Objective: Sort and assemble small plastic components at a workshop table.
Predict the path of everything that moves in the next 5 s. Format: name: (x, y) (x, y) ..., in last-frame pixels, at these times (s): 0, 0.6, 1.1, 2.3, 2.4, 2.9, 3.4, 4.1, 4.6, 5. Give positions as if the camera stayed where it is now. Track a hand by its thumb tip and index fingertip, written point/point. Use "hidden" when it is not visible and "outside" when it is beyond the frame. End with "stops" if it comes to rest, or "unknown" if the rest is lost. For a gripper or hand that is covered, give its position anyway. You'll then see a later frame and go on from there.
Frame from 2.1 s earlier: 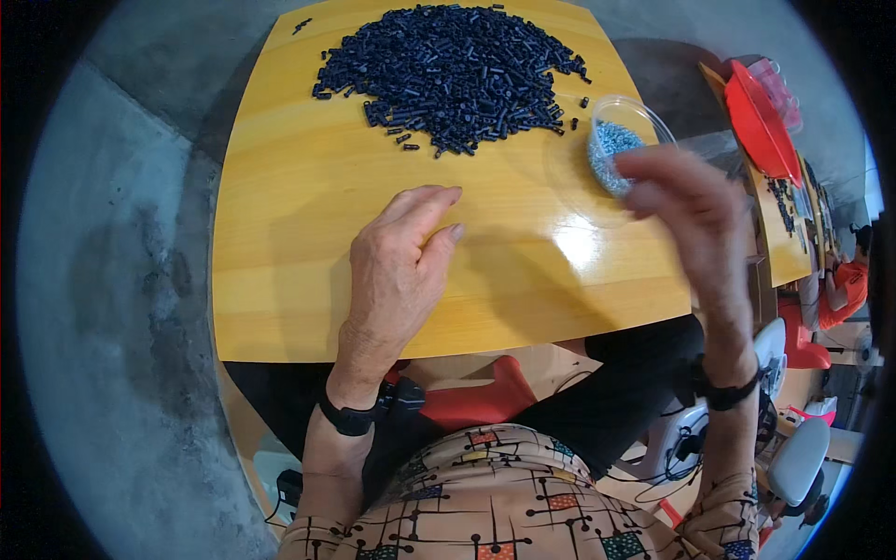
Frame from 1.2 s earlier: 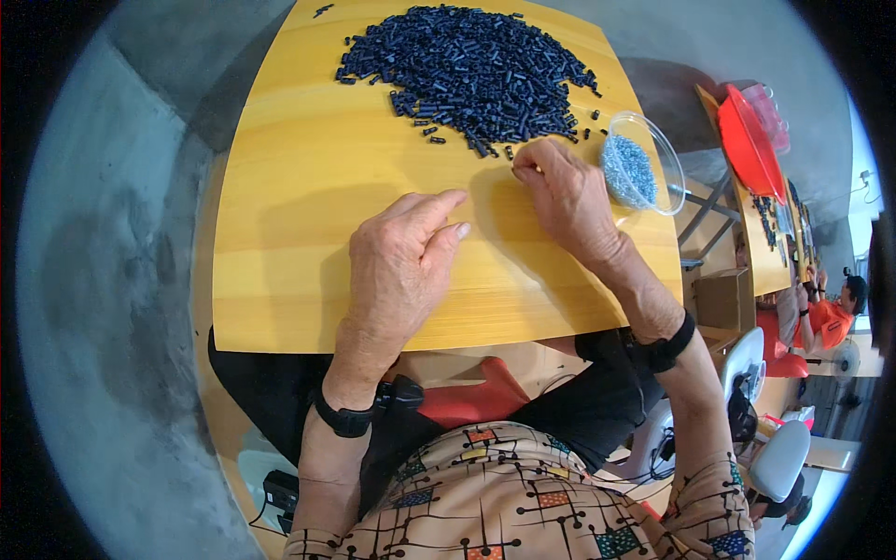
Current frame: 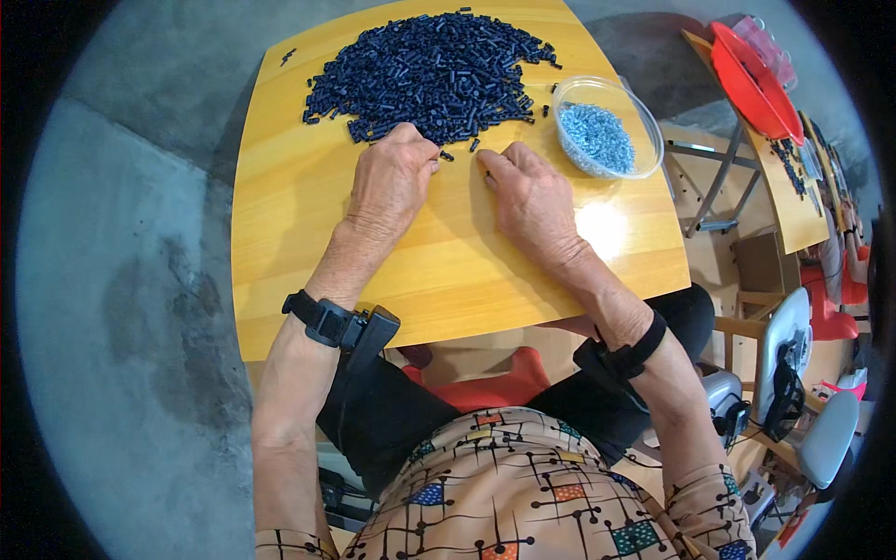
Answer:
small dark plastic plunger: (487, 174) (506, 198) (512, 196) (510, 195) (509, 195) (512, 228) (516, 208) stops
dark blue plastic barrel: hidden (477, 205) (485, 212) (481, 224) (480, 225) (468, 225) (487, 247) (490, 243) (502, 246) (498, 245)
small metal spring: hidden hidden hidden hidden hidden hidden hidden hidden (601, 134) (619, 119)
left hand: (432, 166)/(433, 153) (462, 199)/(481, 192) (459, 204)/(478, 200) (458, 220)/(473, 209) (456, 226)/(469, 213) (446, 225)/(460, 213) (473, 243)/(480, 236) (476, 239)/(490, 233) (492, 244)/(500, 237) (485, 242)/(497, 236)
right hand: (499, 182)/(492, 165) (515, 207)/(517, 199) (517, 214)/(518, 194) (519, 209)/(528, 200) (518, 206)/(527, 199) (521, 236)/(522, 231) (531, 216)/(535, 206) (603, 142)/(598, 128) (604, 142)/(606, 129) (622, 120)/(612, 118)

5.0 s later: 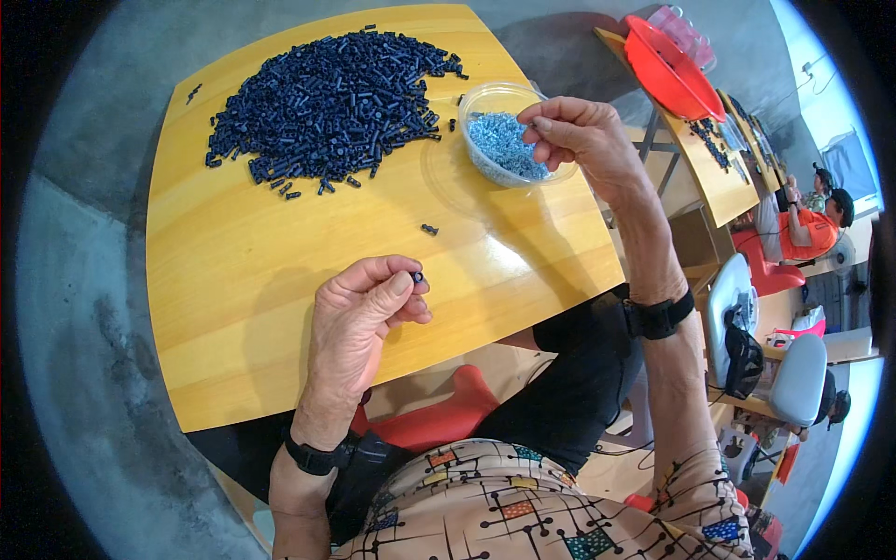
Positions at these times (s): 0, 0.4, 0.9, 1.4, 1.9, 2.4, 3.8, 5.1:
dark blue plastic barrel: (416, 277) (416, 271) (411, 277) (410, 283) (417, 292) (429, 308) (424, 307) (398, 313)
small metal spring: (533, 123) (526, 168) (465, 252) (438, 276) (432, 297) (438, 312) (428, 312) hidden
left hand: (401, 277)/(414, 268) (396, 272)/(413, 263) (390, 283)/(408, 265) (390, 292)/(404, 269) (403, 295)/(413, 278) (415, 308)/(419, 295) (417, 307)/(422, 296) (378, 309)/(395, 296)
right hand: (537, 124)/(527, 123) (533, 169)/(511, 160) (482, 248)/(457, 242) (452, 270)/(431, 261) (437, 287)/(425, 270) (440, 299)/(433, 289) (427, 302)/(428, 290) (407, 307)/(401, 283)

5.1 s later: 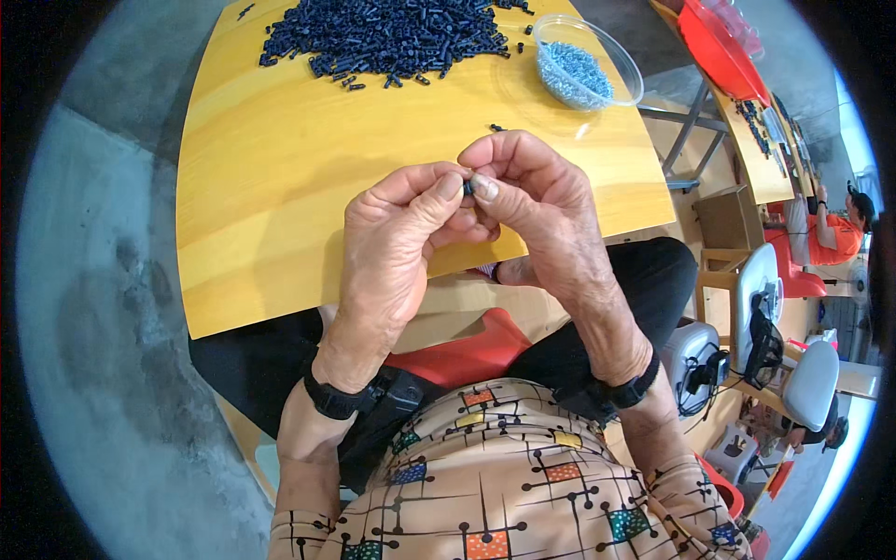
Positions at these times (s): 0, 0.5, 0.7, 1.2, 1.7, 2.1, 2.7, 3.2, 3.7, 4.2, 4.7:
small dark plastic plunger: (497, 129) (497, 129) (496, 127) (480, 166) (466, 183) (469, 188) (462, 194) (470, 203) (476, 214) (486, 223) (477, 235)
dark blue plastic barrel: (468, 188) (422, 156) (430, 155) (451, 174) (455, 180) (461, 184) (459, 191) (466, 199) (473, 212) (477, 217) (470, 225)
small metal spring: hidden (425, 155) (434, 153) (454, 174) hidden hidden hidden hidden hidden hidden hidden
left hand: (448, 178)/(465, 172) (397, 156)/(418, 146) (408, 155)/(428, 146) (431, 169)/(447, 159) (438, 178)/(449, 167) (441, 182)/(452, 170) (449, 185)/(456, 175) (450, 193)/(455, 186) (458, 204)/(465, 195) (460, 202)/(474, 203) (456, 208)/(472, 199)
right hand: (479, 182)/(472, 161) (515, 129)/(517, 116) (508, 130)/(510, 121) (493, 168)/(489, 159) (477, 188)/(475, 173) (482, 194)/(481, 184) (476, 202)/(480, 193) (474, 214)/(486, 202) (478, 226)/(496, 209) (483, 230)/(485, 175) (475, 255)/(453, 185)

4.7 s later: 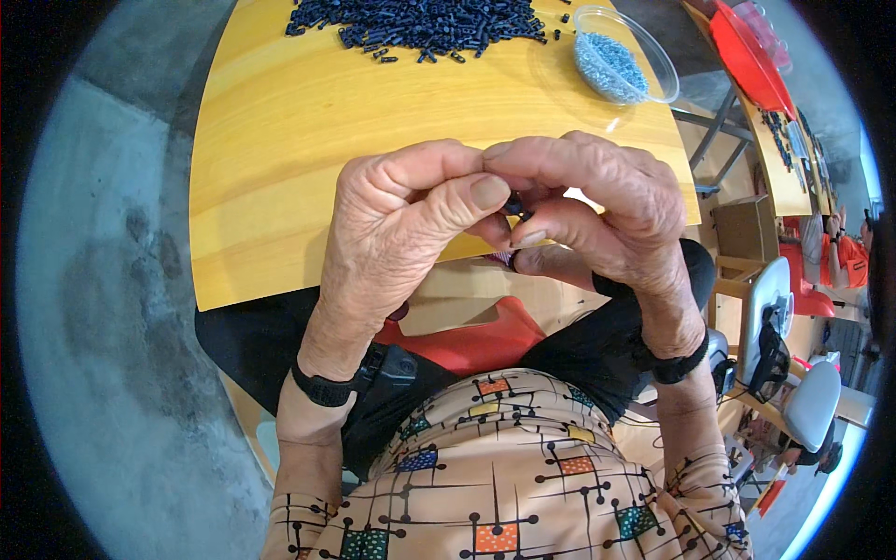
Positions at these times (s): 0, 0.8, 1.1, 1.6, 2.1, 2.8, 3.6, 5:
dark blue plastic barrel: (514, 204) (512, 195) (512, 178) (498, 159) (505, 165) (542, 228) (533, 210) (563, 226)
left hand: (501, 185)/(515, 178) (504, 184)/(486, 114) (493, 170)/(496, 152) (505, 166)/(516, 171) (501, 171)/(522, 182) (521, 223)/(550, 226) (513, 206)/(547, 225) (544, 210)/(563, 230)
right hand: (516, 236)/(501, 161) (511, 245)/(503, 167) (511, 231)/(517, 158) (505, 200)/(507, 147) (498, 246)/(482, 152) (519, 301)/(505, 208) (522, 257)/(503, 211) (560, 246)/(528, 223)

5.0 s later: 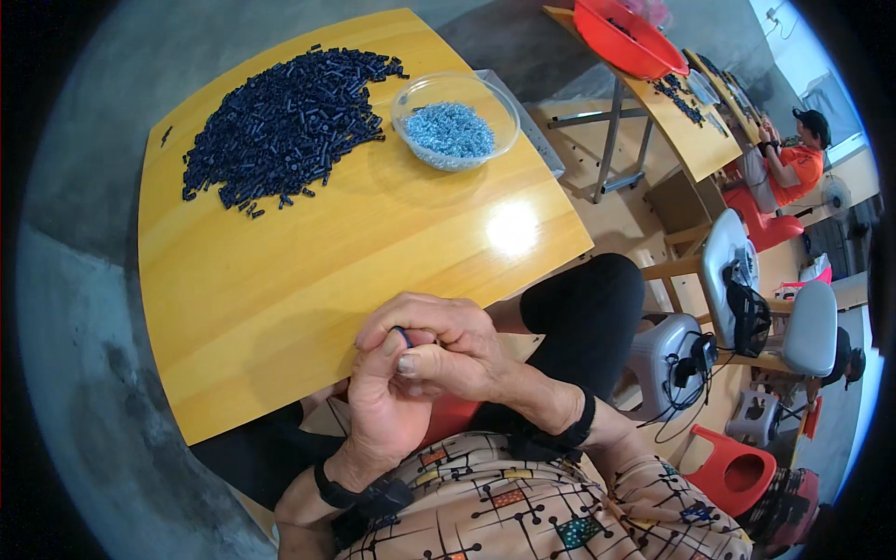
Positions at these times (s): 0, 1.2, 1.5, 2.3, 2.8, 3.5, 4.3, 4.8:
dark blue plastic barrel: hidden hidden hidden hidden hidden (331, 272) (291, 272) (317, 275)
small dark plastic plunger: hidden hidden hidden hidden hidden (325, 218) (341, 235) (339, 262)
left hand: (382, 332)/(411, 338) (278, 276)/(293, 255) (268, 266)/(279, 242) (265, 265)/(274, 241) (271, 260)/(281, 236) (315, 274)/(318, 259) (274, 276)/(288, 259) (315, 280)/(308, 267)
right hand: (398, 361)/(378, 343) (549, 109)/(533, 96) (331, 155)/(325, 141) (333, 137)/(335, 133) (320, 153)/(330, 140) (357, 269)/(353, 254) (359, 230)/(360, 229) (360, 257)/(355, 252)

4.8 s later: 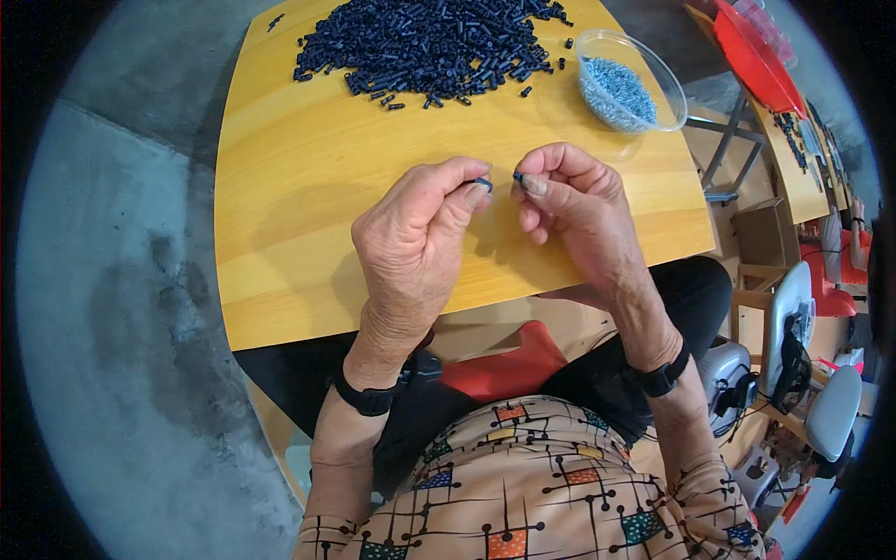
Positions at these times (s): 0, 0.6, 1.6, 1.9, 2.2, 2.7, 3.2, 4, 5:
dark blue plastic barrel: (482, 183) (488, 198) (480, 192) (480, 194) (481, 194) (488, 187) (496, 181) (509, 174) (506, 160)
small dark plastic plunger: (518, 176) (505, 198) (509, 186) (517, 130) (512, 106) stops
small metal spring: hidden hidden hidden hidden hidden hidden hidden (651, 65) (573, 168)
left hand: (477, 188)/(473, 172) (487, 205)/(487, 181) (465, 185)/(470, 175) (461, 186)/(467, 178) (462, 186)/(468, 178) (471, 178)/(476, 172) (477, 172)/(483, 165) (490, 163)/(494, 157) (477, 152)/(486, 139)
right hand: (529, 179)/(521, 173) (516, 199)/(506, 192) (522, 194)/(520, 190) (527, 135)/(534, 129) (517, 114)/(527, 100) (615, 96)/(608, 85) (622, 87)/(616, 78) (662, 67)/(641, 54) (593, 165)/(564, 146)

